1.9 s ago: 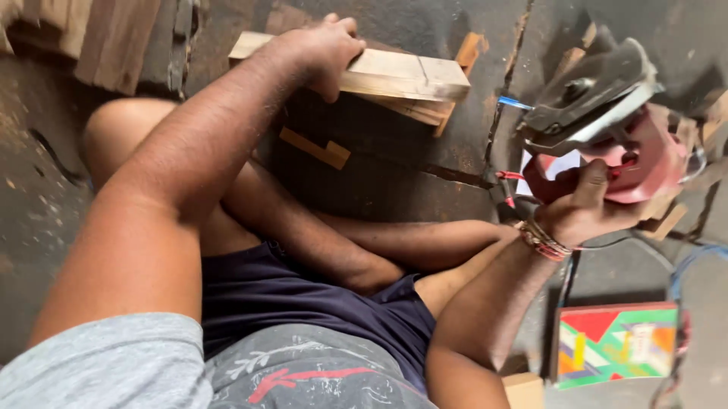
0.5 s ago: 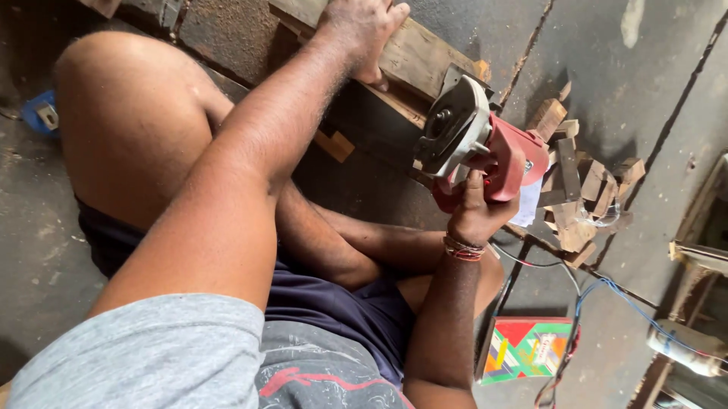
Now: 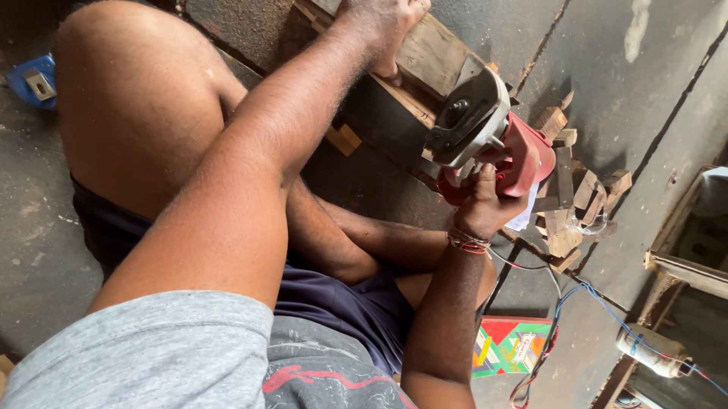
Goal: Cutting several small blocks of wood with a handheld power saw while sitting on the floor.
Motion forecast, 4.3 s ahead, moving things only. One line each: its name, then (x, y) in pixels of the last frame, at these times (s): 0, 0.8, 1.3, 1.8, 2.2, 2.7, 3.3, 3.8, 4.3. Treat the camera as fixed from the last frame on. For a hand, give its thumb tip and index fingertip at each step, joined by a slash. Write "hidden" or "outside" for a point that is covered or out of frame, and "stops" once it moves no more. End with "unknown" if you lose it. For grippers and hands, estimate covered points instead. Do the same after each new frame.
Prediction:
red and grey circular saw: (491, 136) (504, 117) (512, 95) (526, 56) (556, 91) (552, 123) (548, 128) (547, 127) (545, 120)
pale wooden block with saw cuts: (398, 34) (397, 37) (397, 36) (390, 22) (384, 10) outside outside outside (391, 2)
right hand: (489, 163)/(506, 155) (504, 143)/(519, 138) (514, 121)/(522, 119) (534, 76)/(562, 65) (568, 132)/(566, 128) (564, 159)/(562, 161) (558, 172)/(560, 166) (559, 166)/(560, 160) (559, 161)/(560, 157)

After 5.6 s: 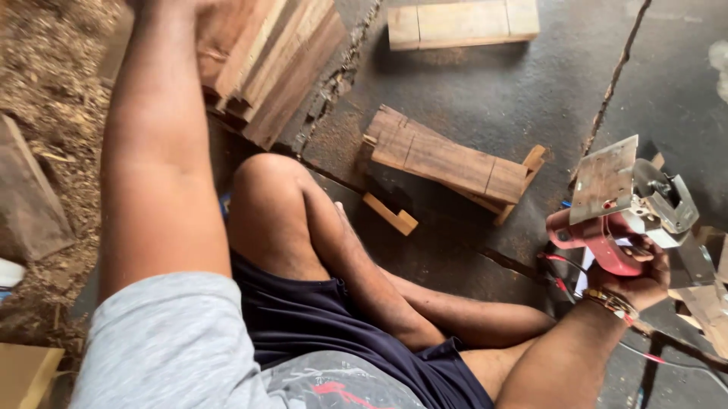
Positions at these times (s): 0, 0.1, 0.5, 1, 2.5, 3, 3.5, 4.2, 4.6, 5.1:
red and grey circular saw: (620, 208) (613, 210) (606, 210) (592, 210) (504, 193) (509, 182) (519, 169) (519, 139) (550, 156) (619, 237)
two-tone wooden block: hidden hidden (367, 45) (414, 157) hidden (425, 139) (425, 135) (424, 138) (415, 139) (401, 133)
right hand: (661, 249)/(658, 243) (658, 251)/(652, 242) (644, 251)/(632, 241) (626, 247)/(621, 242) (506, 216)/(526, 209) (517, 208)/(528, 200) (530, 193)/(542, 189) (531, 156)/(556, 137) (557, 174)/(583, 157) (618, 258)/(670, 264)

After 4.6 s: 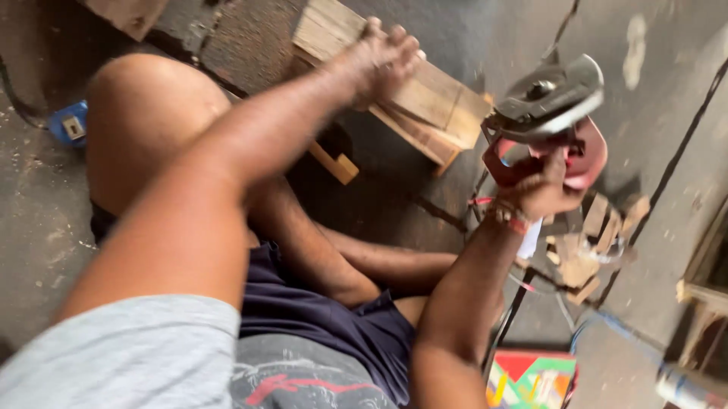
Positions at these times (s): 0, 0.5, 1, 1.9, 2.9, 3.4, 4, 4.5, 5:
red and grey circular saw: (548, 125) (585, 212) (564, 187) (552, 191) (474, 162) (475, 150) (486, 127) (490, 106) (535, 109)
two-tone wooden block: (392, 75) (383, 67) (378, 62) (373, 56) (380, 74) (384, 76) (387, 72) (384, 73) (375, 74)
left hand: (359, 100)/(415, 50) (349, 59)/(370, 61) (356, 64)/(368, 59) (362, 102)/(383, 27) (362, 100)/(406, 41) (368, 102)/(407, 41) (368, 102)/(407, 41) (367, 104)/(402, 43) (359, 100)/(396, 40)
right hand: (555, 147)/(578, 132) (584, 232)/(616, 237) (559, 217)/(595, 210) (545, 218)/(572, 209) (473, 191)/(494, 181) (479, 178)/(494, 171) (494, 155)/(507, 151) (497, 129)/(516, 120) (547, 129)/(566, 111)

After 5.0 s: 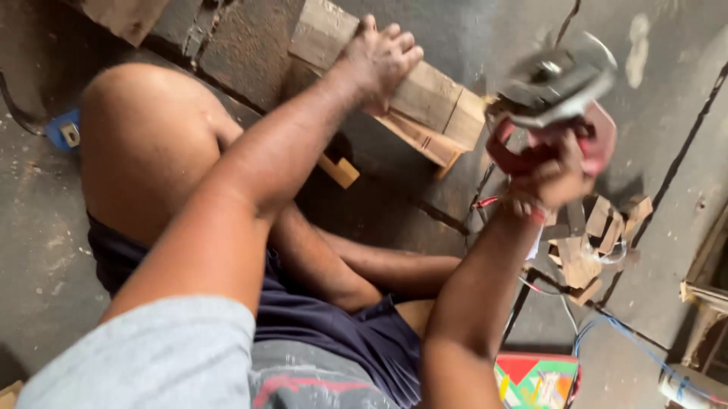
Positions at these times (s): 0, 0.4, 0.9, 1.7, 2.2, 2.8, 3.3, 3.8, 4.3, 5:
red and grey circular saw: (554, 111) (569, 199) (559, 201) (561, 199) (558, 199) (553, 200) (558, 210) (570, 207) (505, 183) (502, 161)
two-tone wooden block: (389, 75) (372, 58) (378, 74) (386, 74) (385, 70) (383, 67) (379, 39) (382, 79) (392, 73) (400, 72)
left hand: (374, 102)/(412, 41) (380, 94)/(396, 8) (385, 111)/(403, 50) (400, 92)/(411, 63) (398, 88)/(408, 58) (387, 67)/(395, 56) (384, 36)/(372, 40) (372, 111)/(389, 46) (388, 117)/(412, 37) (398, 116)/(420, 36)
right hand: (566, 132)/(587, 113) (575, 231)/(598, 212) (565, 238)/(584, 214) (569, 230)/(582, 216) (564, 233)/(574, 218) (556, 230)/(567, 216) (559, 239)/(578, 222) (568, 236)/(590, 224) (508, 203)/(531, 191) (499, 190)/(515, 182)

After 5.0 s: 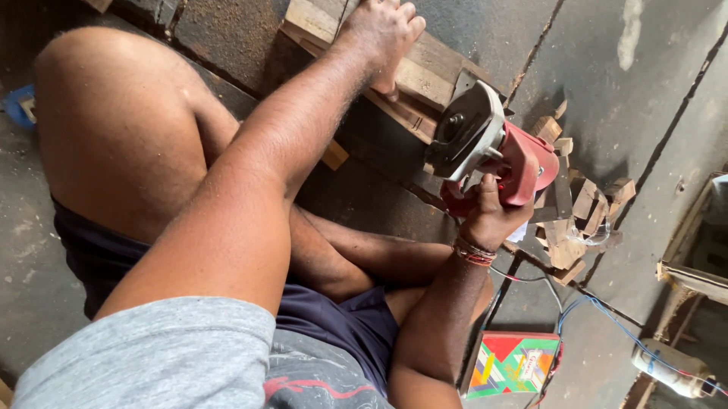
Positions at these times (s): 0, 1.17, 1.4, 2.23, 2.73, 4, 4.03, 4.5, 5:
red and grey circular saw: (491, 145) (502, 109) (507, 100) (563, 126) (581, 192) (484, 142) (483, 143) (484, 141) (481, 135)
two-tone wooden block: (389, 51) (392, 56) (394, 56) (380, 52) (366, 53) hidden hidden hidden (395, 47)
left hand: (386, 98)/(411, 14) (386, 91)/(414, 19) (385, 87)/(411, 19) (368, 63)/(407, 17) (347, 68)/(364, 56) unknown
right hand: (488, 175)/(504, 167) (508, 135)/(521, 128) (510, 128)/(525, 120) (566, 155)/(585, 149) (578, 220)/(602, 218) (484, 171)/(501, 160) (484, 171)/(501, 160) (487, 170)/(500, 161) (487, 169)/(507, 152)

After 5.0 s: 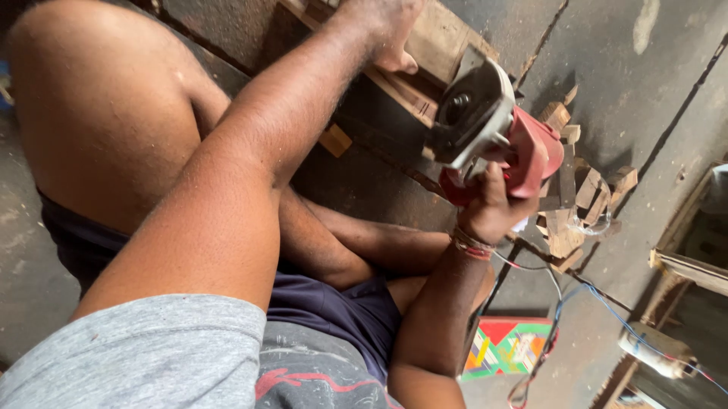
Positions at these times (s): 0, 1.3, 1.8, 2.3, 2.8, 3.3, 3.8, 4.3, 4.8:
red and grey circular saw: (493, 128) (492, 163) (486, 139) (484, 138) (493, 117) (498, 93) (518, 65) (539, 107) (551, 107)
two-tone wooden block: (404, 25) hidden hidden (405, 46) (408, 44) (408, 46) (400, 50) (387, 28) (395, 22)
right hand: (497, 165)/(519, 148) (495, 193)/(523, 177) (489, 175)/(510, 164) (489, 169)/(510, 156) (503, 149)/(519, 138) (512, 127)/(519, 120) (529, 82)/(564, 63) (558, 149)/(553, 155) (559, 149)/(557, 149)

